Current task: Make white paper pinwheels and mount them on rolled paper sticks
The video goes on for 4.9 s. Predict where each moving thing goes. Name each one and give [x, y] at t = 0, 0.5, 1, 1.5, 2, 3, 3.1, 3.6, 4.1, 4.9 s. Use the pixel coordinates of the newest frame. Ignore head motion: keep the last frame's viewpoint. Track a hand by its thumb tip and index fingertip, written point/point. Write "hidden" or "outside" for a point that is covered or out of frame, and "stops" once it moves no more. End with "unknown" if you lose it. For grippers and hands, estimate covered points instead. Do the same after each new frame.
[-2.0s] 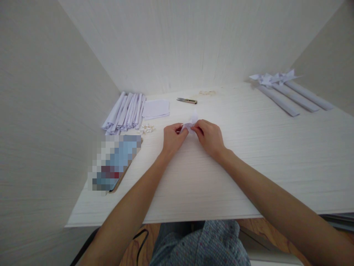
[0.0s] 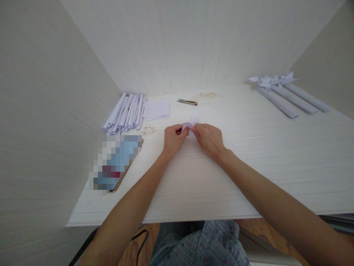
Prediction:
left hand: [188, 128]/[189, 133] [187, 126]/[188, 132] [188, 128]/[191, 128] [188, 127]/[191, 129] [188, 128]/[192, 127] stops

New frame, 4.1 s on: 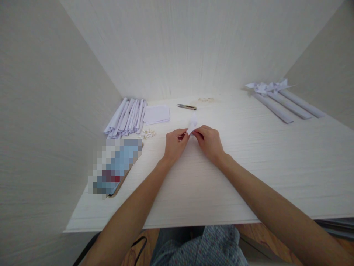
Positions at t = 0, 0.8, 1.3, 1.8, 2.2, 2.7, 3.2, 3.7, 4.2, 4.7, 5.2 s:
left hand: [189, 132]/[194, 131] [189, 133]/[193, 133] [188, 134]/[191, 134] [188, 134]/[191, 133] [188, 136]/[192, 133] [188, 134]/[191, 132] [186, 129]/[189, 136] [185, 129]/[190, 135] [185, 130]/[188, 136] stops

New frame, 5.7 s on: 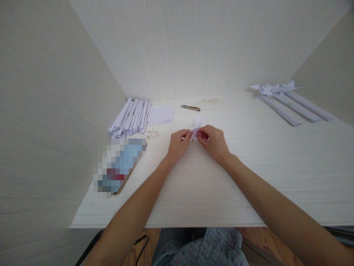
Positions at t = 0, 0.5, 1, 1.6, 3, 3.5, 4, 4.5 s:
left hand: [192, 132]/[195, 139] [191, 132]/[195, 140] [189, 133]/[194, 131] [187, 135]/[196, 134] [191, 134]/[199, 131] [195, 134]/[201, 128] [195, 136]/[198, 127] [195, 135]/[196, 129]

